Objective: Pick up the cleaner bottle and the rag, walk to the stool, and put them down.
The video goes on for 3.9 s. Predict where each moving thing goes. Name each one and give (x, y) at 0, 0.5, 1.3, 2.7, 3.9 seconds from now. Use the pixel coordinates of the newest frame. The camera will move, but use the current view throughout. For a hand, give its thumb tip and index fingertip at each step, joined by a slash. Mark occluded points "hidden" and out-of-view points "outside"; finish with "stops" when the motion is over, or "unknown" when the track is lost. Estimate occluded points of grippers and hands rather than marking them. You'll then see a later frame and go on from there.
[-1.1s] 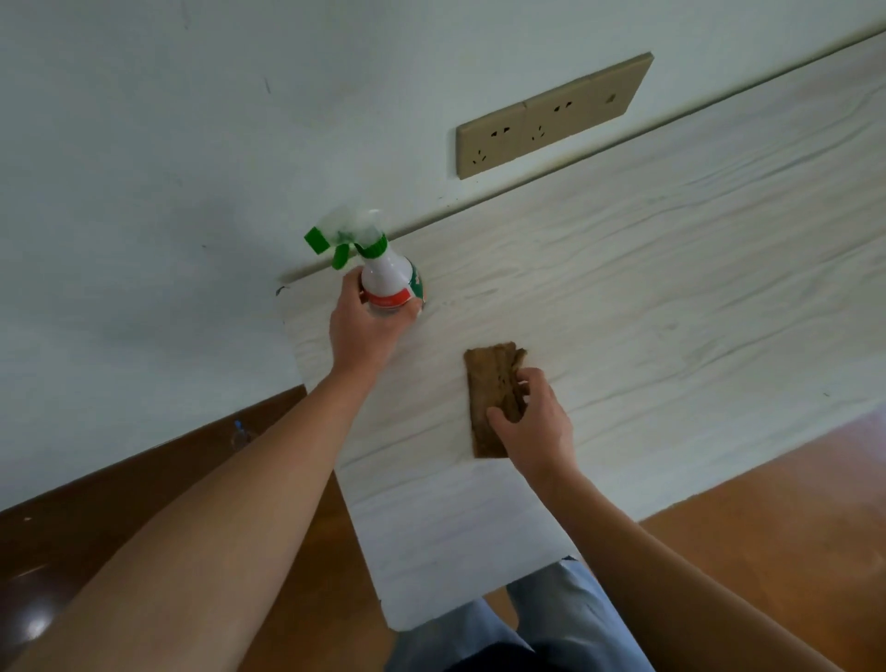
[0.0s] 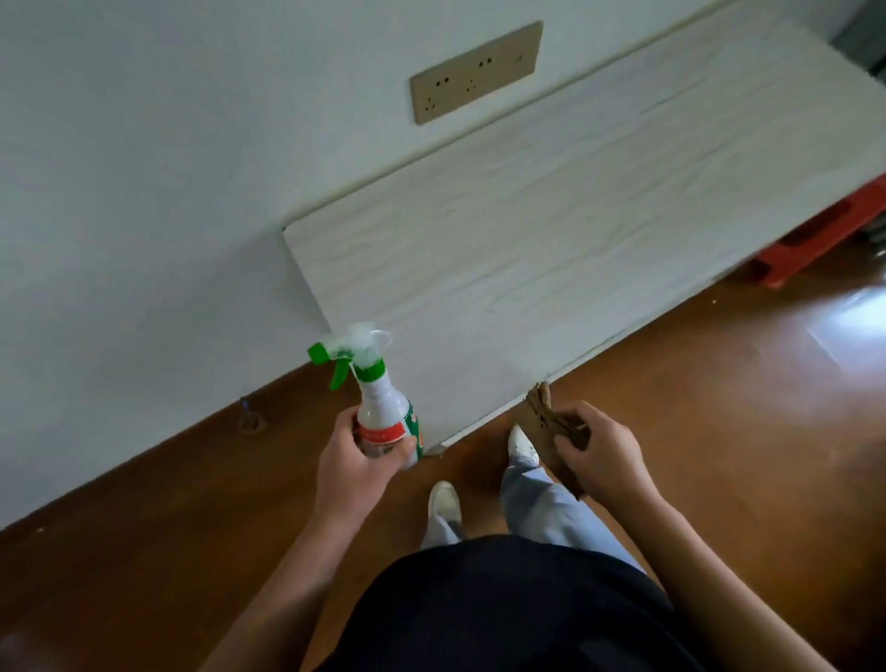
white spray bottle with green trigger: (379, 406) (510, 466) (771, 428) outside outside
brown folded rag: (550, 435) (732, 624) outside outside outside
left hand: (414, 440)/(377, 409) (527, 519)/(502, 466) (789, 478)/(750, 436) outside outside
right hand: (561, 439)/(553, 424) (742, 628)/(747, 614) outside outside outside

